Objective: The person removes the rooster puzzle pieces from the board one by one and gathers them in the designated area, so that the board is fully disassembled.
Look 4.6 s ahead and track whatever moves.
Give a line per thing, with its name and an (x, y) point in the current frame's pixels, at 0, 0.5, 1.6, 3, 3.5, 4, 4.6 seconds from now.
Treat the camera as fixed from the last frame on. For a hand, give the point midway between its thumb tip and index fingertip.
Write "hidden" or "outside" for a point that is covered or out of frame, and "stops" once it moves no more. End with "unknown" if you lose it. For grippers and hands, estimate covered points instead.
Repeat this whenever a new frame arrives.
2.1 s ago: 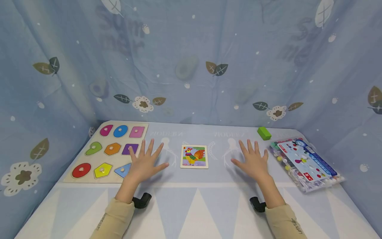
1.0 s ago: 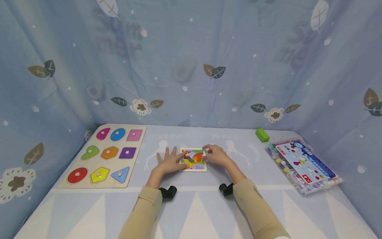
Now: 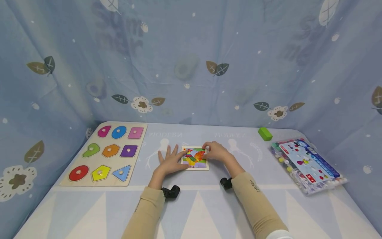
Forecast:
green and orange corner puzzle piece: (202, 152) (202, 152) (202, 151) (201, 150) (202, 150) (211, 148) (225, 147)
right hand: (201, 154) (201, 154) (201, 153) (199, 153) (199, 149) (211, 146) (225, 145)

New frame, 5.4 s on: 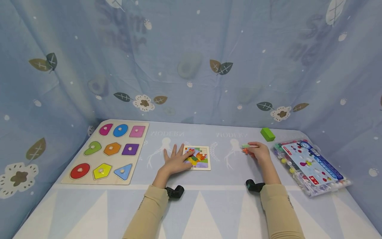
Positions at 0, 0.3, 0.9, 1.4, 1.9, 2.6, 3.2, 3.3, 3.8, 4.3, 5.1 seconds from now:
green and orange corner puzzle piece: (245, 149) (250, 149) (255, 150) stops
right hand: (247, 146) (251, 147) (257, 148) (259, 149) (252, 144) (229, 142) (214, 143) (213, 143) (204, 146) (199, 152) (199, 151)

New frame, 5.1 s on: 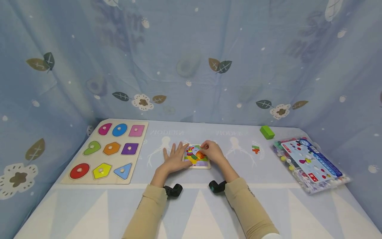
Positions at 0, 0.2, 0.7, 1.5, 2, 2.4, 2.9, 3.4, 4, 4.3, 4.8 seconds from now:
light blue edge puzzle piece: (197, 148) (198, 148) (197, 148) (201, 145) (216, 144) (225, 144) (236, 146) (242, 146) (245, 147) stops
left hand: (188, 154) (190, 158) (192, 165) stops
right hand: (199, 149) (199, 149) (198, 150) (203, 144) (219, 143) (228, 143) (239, 144) (246, 146) (248, 146) (248, 146) (241, 142)

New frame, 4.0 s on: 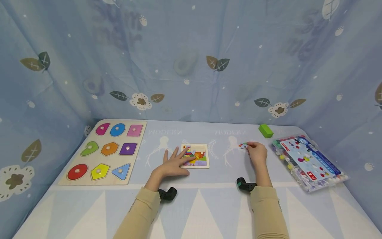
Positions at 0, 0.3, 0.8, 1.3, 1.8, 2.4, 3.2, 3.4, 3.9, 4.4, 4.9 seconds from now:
rooster head corner puzzle piece: (188, 149) (188, 149) (188, 149) (188, 149) (188, 149) (188, 149) (187, 148) (188, 146) (197, 144) (211, 143) (220, 143)
left hand: (190, 166) (190, 166) (190, 165) (183, 155) (183, 156) unknown
right hand: (247, 145) (247, 145) (240, 142) (224, 141) (202, 146) (190, 151) (188, 150) (189, 148) (198, 142) (211, 141) (222, 140)

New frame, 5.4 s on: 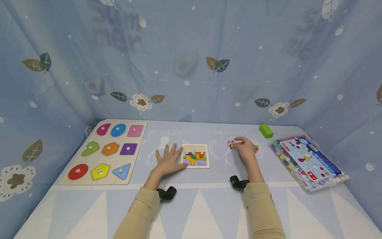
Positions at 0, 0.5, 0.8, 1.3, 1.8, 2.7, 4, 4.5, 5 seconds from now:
orange rooster tail puzzle piece: (201, 155) (201, 155) (201, 155) (201, 155) (201, 155) (202, 155) (209, 149) (224, 149) (238, 150)
right hand: (232, 142) (236, 143) (237, 143) (227, 141) (211, 147) (203, 156) (211, 148) (225, 148) (240, 147)

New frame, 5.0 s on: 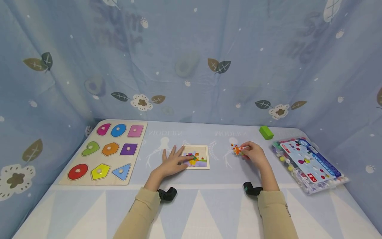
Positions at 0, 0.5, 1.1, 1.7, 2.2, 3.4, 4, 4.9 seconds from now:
orange rooster tail puzzle piece: (238, 151) (248, 152) (255, 154) (255, 156) hidden (255, 157) stops
green and yellow center puzzle piece: (196, 157) (196, 157) (196, 157) (196, 157) (196, 157) (194, 156) (194, 155) (219, 154)
right hand: (240, 149) (250, 151) (257, 156) (256, 153) (234, 146) (194, 155) (193, 153) (218, 148)

